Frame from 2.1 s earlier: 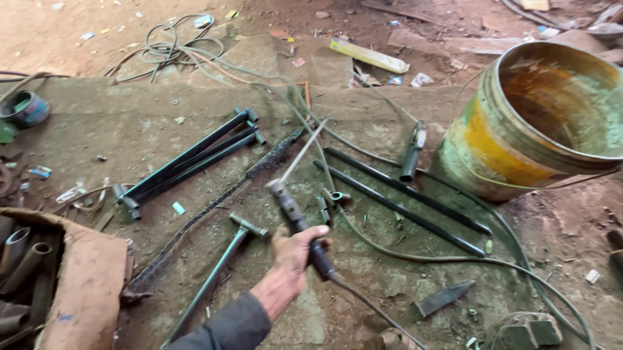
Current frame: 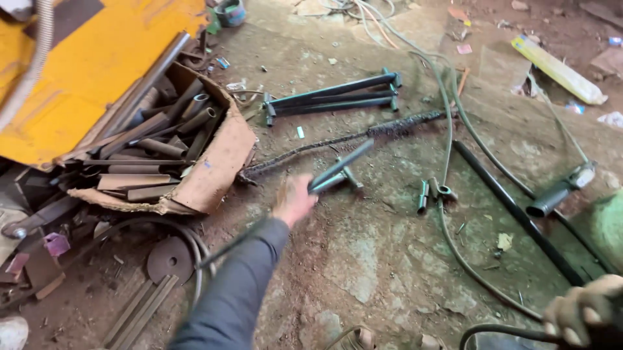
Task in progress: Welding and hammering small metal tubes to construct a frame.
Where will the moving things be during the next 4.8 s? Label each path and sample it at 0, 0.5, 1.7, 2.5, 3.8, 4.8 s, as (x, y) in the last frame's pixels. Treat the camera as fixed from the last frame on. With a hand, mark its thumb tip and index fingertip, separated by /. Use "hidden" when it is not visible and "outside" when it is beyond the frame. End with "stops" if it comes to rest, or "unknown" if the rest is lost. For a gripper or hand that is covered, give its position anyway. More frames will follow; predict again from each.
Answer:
welding electrode holder: (602, 326) (590, 298) (544, 210) (496, 221) (471, 208) (460, 180)
long dark metal tube: (290, 201) (284, 224) (333, 175) (338, 168) (328, 164) (330, 164)
metal-handled hammer: (326, 185) (315, 205) (321, 250) stops
left hand: (318, 195)/(315, 187) (305, 218)/(303, 207) (346, 174)/(343, 165) (340, 170)/(341, 165) (333, 168)/(332, 162) (332, 170)/(331, 163)
right hand: (604, 311)/(592, 324) (589, 277)/(575, 311) (502, 228)/(528, 227) (453, 236)/(481, 210) (447, 216)/(491, 199) (443, 182)/(472, 171)

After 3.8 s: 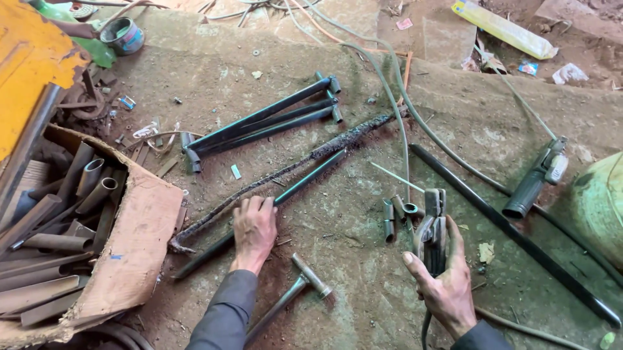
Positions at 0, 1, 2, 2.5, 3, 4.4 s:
welding electrode holder: (432, 238) (413, 206) (418, 213) (419, 217) (484, 227) (258, 214)
long dark metal tube: (263, 213) (262, 216) (263, 213) (261, 212) (259, 214) (201, 275)
left hand: (274, 208)/(271, 200) (272, 211)/(270, 202) (273, 210)/(271, 203) (273, 207)/(271, 200) (275, 205)/(270, 195) (163, 310)/(158, 310)
right hand: (407, 257)/(451, 219) (395, 217)/(425, 188) (408, 215)/(414, 203) (420, 208)/(410, 218) (474, 230)/(484, 210) (263, 265)/(264, 182)

